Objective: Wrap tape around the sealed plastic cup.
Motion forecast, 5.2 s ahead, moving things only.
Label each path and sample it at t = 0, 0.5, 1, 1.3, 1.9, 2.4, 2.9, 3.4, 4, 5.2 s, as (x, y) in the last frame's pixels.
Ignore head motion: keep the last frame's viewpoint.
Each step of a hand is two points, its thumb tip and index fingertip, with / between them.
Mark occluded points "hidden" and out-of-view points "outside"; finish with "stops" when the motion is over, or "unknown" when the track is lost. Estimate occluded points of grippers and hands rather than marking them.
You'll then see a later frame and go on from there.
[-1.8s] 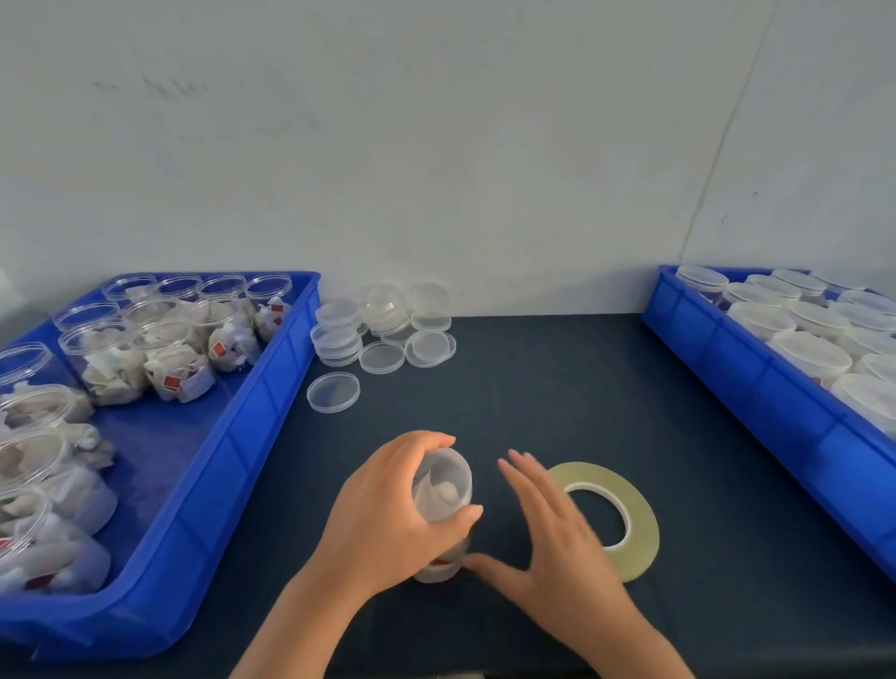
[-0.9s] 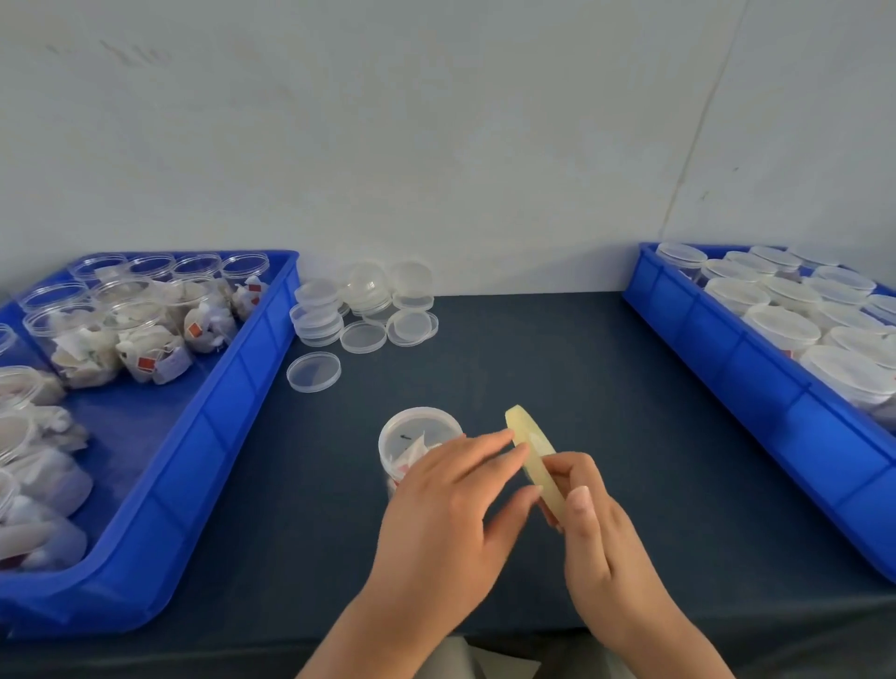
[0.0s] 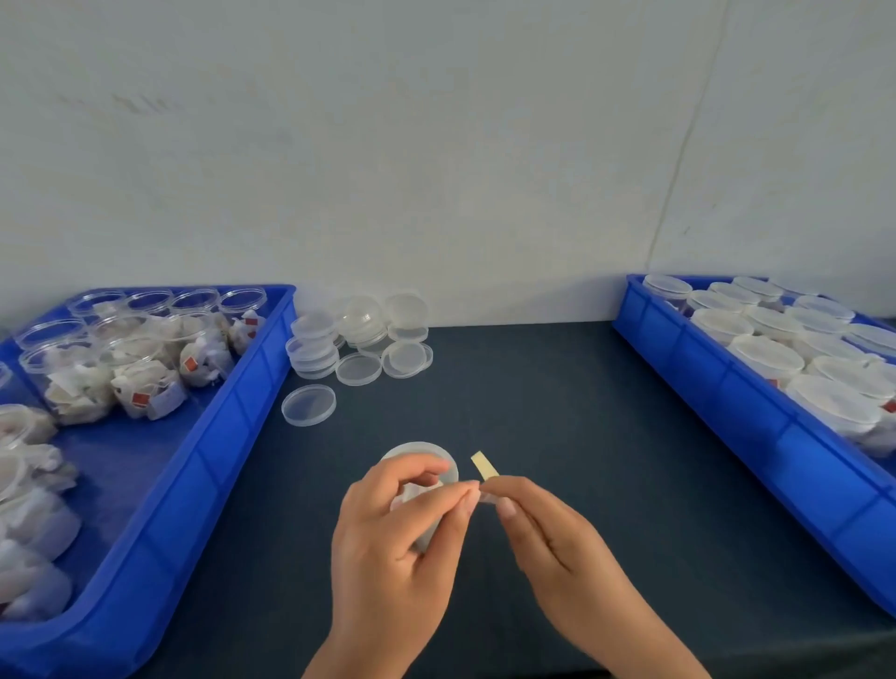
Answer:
clear lidded plastic cup of tea bags: (419, 487) (417, 505) (422, 490) (425, 521) (427, 525) (410, 542) (414, 579) (435, 596) (444, 565) (437, 570)
yellowish tape roll: (493, 479) (518, 492) (500, 473) (496, 478) (494, 476) (483, 486) (498, 500) (518, 518) (516, 528) (518, 515)
left hand: (465, 495)/(475, 489) (448, 526)/(374, 449) (441, 452)/(405, 412) (427, 467)/(420, 434) (462, 485)/(422, 454) (426, 485)/(409, 466) (406, 493)/(410, 501) (441, 509)/(433, 443) (485, 532)/(432, 455) (422, 470)/(451, 472)
right hand: (505, 507)/(472, 499) (503, 520)/(498, 532) (474, 473)/(478, 496) (475, 480)/(480, 507) (473, 481)/(475, 510) (466, 482)/(452, 506) (466, 504)/(458, 505) (478, 525)/(455, 503) (474, 532)/(471, 503) (484, 515)/(469, 485)

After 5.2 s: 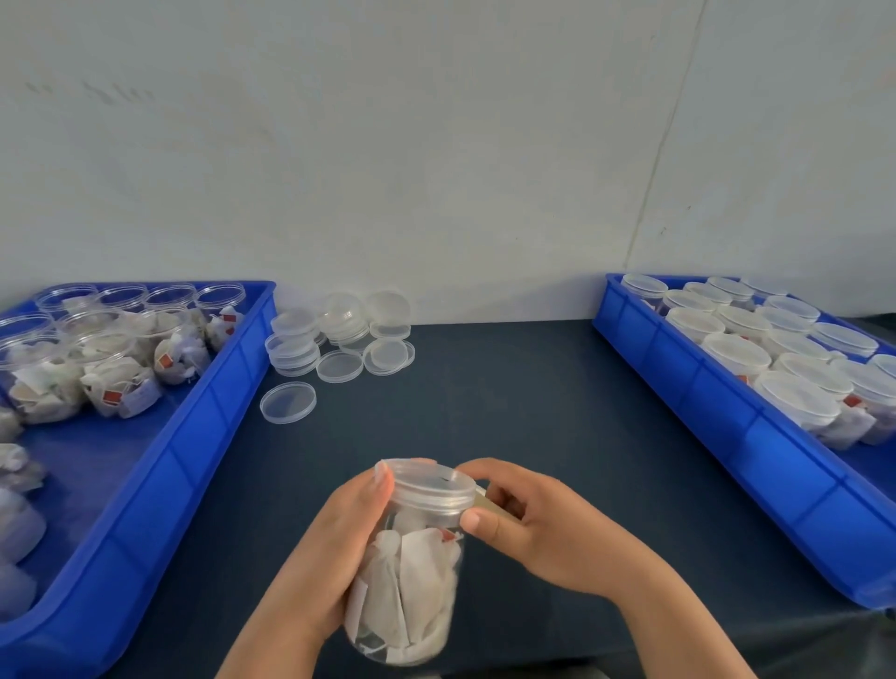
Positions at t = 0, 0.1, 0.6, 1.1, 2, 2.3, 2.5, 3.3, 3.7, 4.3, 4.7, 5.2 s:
clear lidded plastic cup of tea bags: (412, 563) (421, 554) (416, 545) (409, 556) (392, 553) (409, 571) (423, 573) (399, 566) (416, 581) (426, 556) (411, 566) (425, 584)
left hand: (397, 464)/(429, 467) (384, 457)/(412, 438) (434, 474)/(406, 426) (413, 456)/(405, 436) (395, 469)/(395, 452) (403, 465)/(423, 471) (410, 469)/(432, 468) (418, 484)/(412, 444) (418, 494)/(426, 476) (477, 511)/(419, 427) (439, 490)/(415, 432) (435, 502)/(438, 485)
right hand: (459, 508)/(446, 480) (465, 497)/(450, 476) (456, 505)/(448, 482) (474, 497)/(452, 459) (476, 498)/(457, 468) (461, 493)/(443, 474) (465, 495)/(449, 474) (464, 507)/(448, 472) (457, 512)/(437, 488) (460, 507)/(452, 487) (473, 516)/(468, 488) (458, 521)/(449, 499)

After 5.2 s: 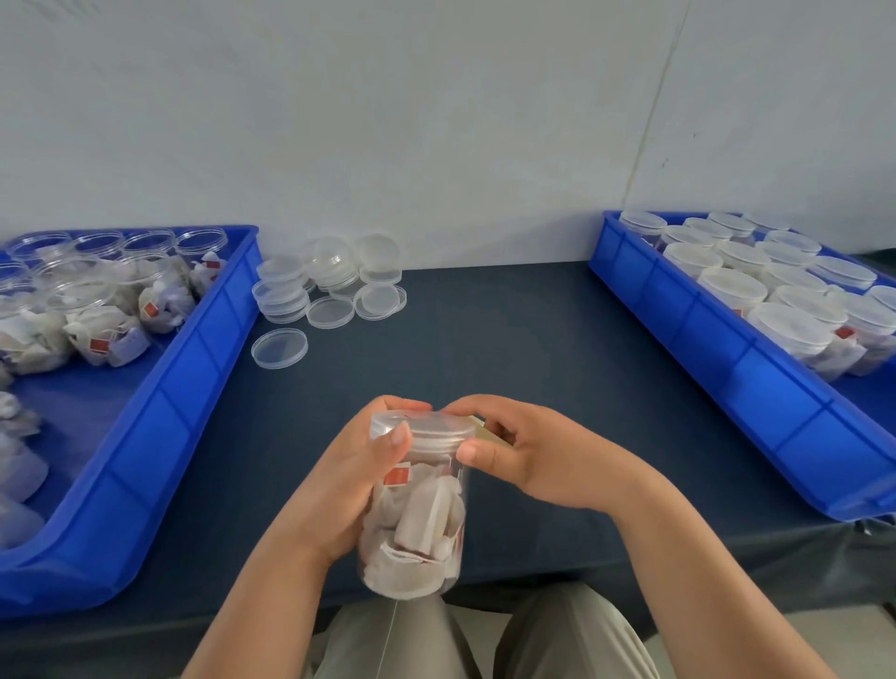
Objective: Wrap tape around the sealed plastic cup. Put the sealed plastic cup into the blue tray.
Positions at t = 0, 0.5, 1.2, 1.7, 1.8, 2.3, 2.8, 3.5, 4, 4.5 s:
clear lidded plastic cup of tea bags: (416, 504) (398, 482) (414, 480) (371, 465) (368, 468) (388, 480) (415, 487) (438, 468) (499, 434) outside
yellowish tape roll: (490, 435) (474, 456) (546, 435) (542, 439) (528, 446) (522, 456) stops
left hand: (422, 425)/(429, 416) (432, 420)/(405, 365) (468, 455)/(411, 389) (399, 423)/(353, 343) (393, 423)/(347, 349) (416, 432)/(371, 358) (427, 429)/(400, 364) (368, 381)/(411, 350) (375, 372)/(399, 343) (394, 412)/(420, 416)
right hand: (447, 445)/(439, 428) (457, 451)/(457, 424) (476, 430)/(465, 437) (495, 452)/(486, 442) (475, 457)/(465, 436) (443, 424)/(432, 396) (461, 413)/(427, 396) (491, 390)/(444, 376) (477, 461)/(502, 361) outside

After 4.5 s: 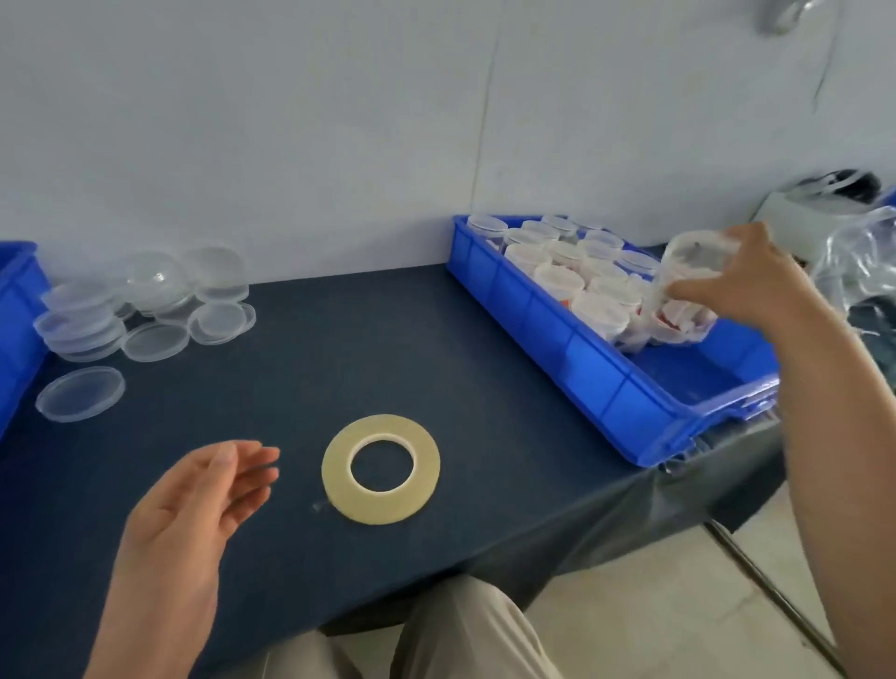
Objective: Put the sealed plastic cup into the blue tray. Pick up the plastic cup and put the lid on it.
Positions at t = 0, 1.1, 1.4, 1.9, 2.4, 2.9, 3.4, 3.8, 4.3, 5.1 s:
clear lidded plastic cup of tea bags: (689, 287) (652, 304) (637, 325) stops
clear plastic cup of tea bags: outside outside outside outside outside outside outside (205, 481) stops
translucent round plastic lid: (80, 393) (80, 393) (80, 393) (80, 393) (80, 393) (80, 393) (80, 393) (80, 393) (84, 391) (100, 390)
left hand: (217, 454)/(253, 452) (251, 481)/(283, 480) (247, 503)/(274, 532) (146, 536)/(170, 579) outside outside outside (221, 527)/(174, 516) (103, 391)/(65, 386) (74, 352)/(105, 376)
right hand: (665, 293)/(727, 248) (633, 290)/(669, 247) (451, 313)/(467, 352) (229, 549)/(281, 564) (215, 567)/(268, 574) (215, 561)/(266, 569) (192, 566)/(214, 519) (171, 553)/(242, 434) (172, 557)/(232, 436) (169, 552)/(223, 444)

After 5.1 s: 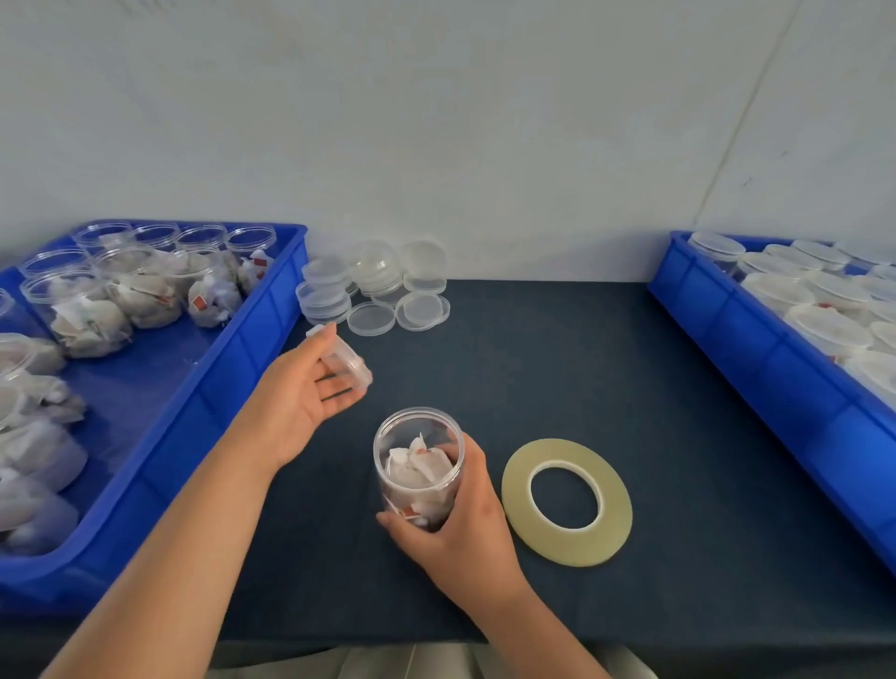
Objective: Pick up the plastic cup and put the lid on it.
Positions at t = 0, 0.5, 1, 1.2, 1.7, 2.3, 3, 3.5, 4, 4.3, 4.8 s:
clear plastic cup of tea bags: (419, 469) (423, 478) (427, 486) (430, 487) (431, 495) (449, 498) (433, 505) (446, 495) (415, 500) (444, 504) (435, 515)
translucent round plastic lid: (342, 358) (419, 448) (421, 446) (425, 448) (425, 463) (444, 476) (418, 465) (436, 452) (402, 445) (432, 451) (430, 458)
left hand: (338, 325)/(348, 347) (447, 487)/(420, 395) (476, 451)/(445, 406) (483, 459)/(454, 414) (475, 492)/(494, 462) (501, 505)/(477, 495) (453, 468)/(447, 441) (481, 461)/(454, 412) (441, 466)/(428, 401) (471, 467)/(462, 415) (500, 489)/(467, 416)
right hand: (376, 520)/(433, 435) (383, 514)/(432, 432) (375, 517)/(411, 451) (378, 515)/(410, 460) (382, 526)/(417, 452) (386, 522)/(427, 447) (388, 534)/(424, 453) (387, 525)/(439, 449) (418, 531)/(460, 432) (523, 542)/(566, 529) (547, 530)/(576, 500)

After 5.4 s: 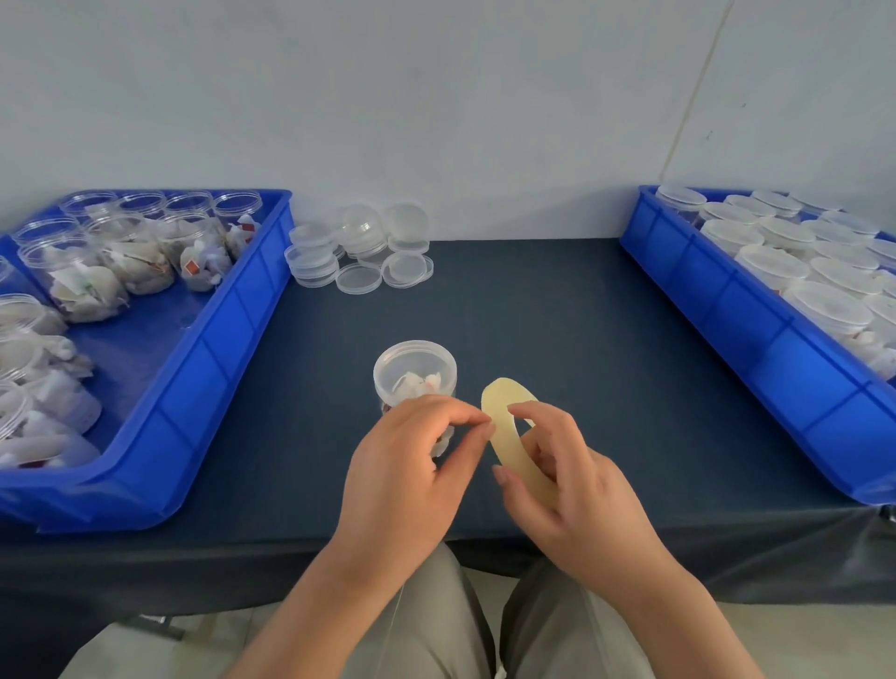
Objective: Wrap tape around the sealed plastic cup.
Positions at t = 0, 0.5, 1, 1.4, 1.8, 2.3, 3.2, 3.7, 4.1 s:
yellowish tape roll: (522, 442) (527, 428) (515, 422) (521, 416) (503, 400) (499, 401) (529, 420) (532, 417) (534, 429)
clear plastic cup of tea bags: (416, 393) (416, 393) (416, 393) (424, 427) (431, 423) (430, 425) (434, 470) (450, 473) (460, 470)
translucent round plastic lid: (414, 371) (414, 371) (414, 371) (428, 378) (432, 373) (432, 378) (437, 410) (453, 408) (466, 409)
left hand: (485, 422)/(485, 420) (472, 441)/(465, 446) (413, 405)/(383, 367) (442, 400)/(411, 351) (428, 380)/(418, 343) (470, 399)/(420, 354) (431, 406)/(422, 369) (438, 409)/(450, 386) (449, 406)/(464, 383)
right hand: (501, 479)/(508, 423) (503, 452)/(482, 439) (496, 430)/(494, 442) (505, 418)/(505, 441) (481, 396)/(487, 428) (475, 396)/(478, 423) (491, 419)/(485, 420) (489, 417)/(487, 410) (490, 432)/(472, 422)

